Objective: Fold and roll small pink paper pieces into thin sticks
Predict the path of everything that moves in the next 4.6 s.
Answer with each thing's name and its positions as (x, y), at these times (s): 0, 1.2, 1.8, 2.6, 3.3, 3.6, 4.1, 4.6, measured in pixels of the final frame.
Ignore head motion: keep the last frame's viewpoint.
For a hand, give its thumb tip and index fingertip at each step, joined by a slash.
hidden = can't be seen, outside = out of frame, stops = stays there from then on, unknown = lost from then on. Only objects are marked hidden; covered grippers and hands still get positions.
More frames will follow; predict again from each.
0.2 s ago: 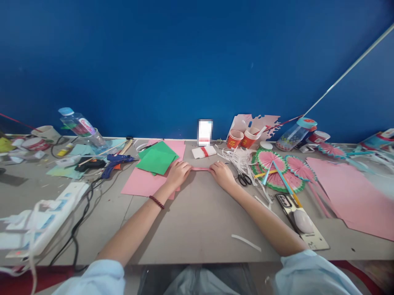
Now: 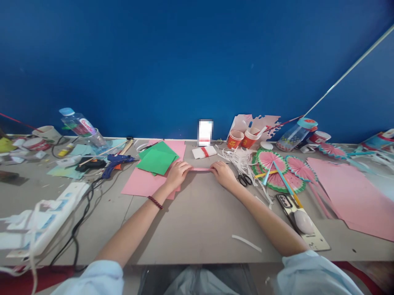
left hand: (190, 167)/(193, 169) (203, 179)/(201, 183) (202, 178)/(203, 181) (198, 176)/(201, 177) (200, 178)/(201, 180) (200, 178)/(201, 173) (196, 175)/(197, 171) (196, 175)/(196, 175)
right hand: (212, 168)/(210, 170) (212, 171)/(209, 175) (204, 176)/(206, 177) (208, 179)/(205, 170) (209, 173)/(210, 175) (213, 172)/(213, 174) (218, 167)/(218, 170) (218, 169)/(217, 171)

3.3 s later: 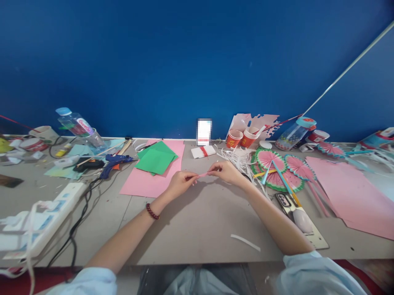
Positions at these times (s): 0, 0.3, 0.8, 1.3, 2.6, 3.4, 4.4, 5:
left hand: (199, 178)/(200, 180) (198, 178)/(200, 172) (195, 175)/(196, 171) (195, 174)/(195, 175) (198, 177)/(199, 173) (194, 169)/(196, 167) (191, 168)/(191, 167) (183, 162)/(183, 164)
right hand: (208, 172)/(209, 175) (212, 171)/(212, 174) (217, 167)/(216, 169) (217, 169)/(216, 171) (207, 176)/(206, 180) (206, 174)/(205, 179) (205, 172)/(202, 172) (213, 160)/(207, 166)

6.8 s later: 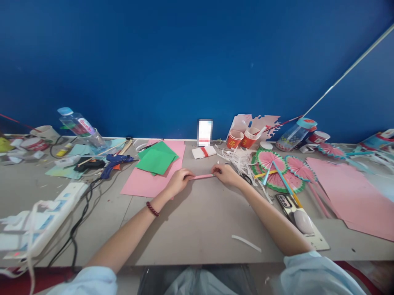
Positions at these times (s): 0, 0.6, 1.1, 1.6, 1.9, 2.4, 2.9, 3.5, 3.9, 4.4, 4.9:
left hand: (191, 175)/(195, 178) (192, 180)/(196, 181) (202, 191)/(202, 179) (201, 191)/(202, 177) (201, 192)/(203, 179) (202, 191)/(202, 181) (200, 190)/(200, 180) (195, 177)/(197, 176) (191, 173)/(195, 168) (189, 169)/(192, 169) (174, 164)/(183, 161)
right hand: (217, 173)/(211, 173) (213, 174)/(210, 176) (204, 187)/(201, 177) (204, 189)/(201, 176) (205, 189)/(202, 177) (206, 188)/(203, 178) (207, 186)/(203, 179) (207, 175)/(206, 174) (208, 175)/(206, 172) (210, 171)/(208, 174) (207, 176)/(205, 174)

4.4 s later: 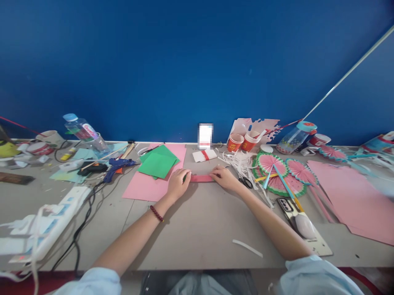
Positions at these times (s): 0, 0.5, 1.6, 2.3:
folded pink paper strip with green end: (201, 178) (199, 178) (182, 150) (183, 149)
left hand: (190, 173)/(193, 172) (176, 167)/(184, 164) (195, 181)/(198, 181) (165, 173)/(167, 167)
right hand: (211, 174)/(209, 178) (208, 180)/(206, 178) (184, 158)/(181, 155) (183, 160)/(178, 160)

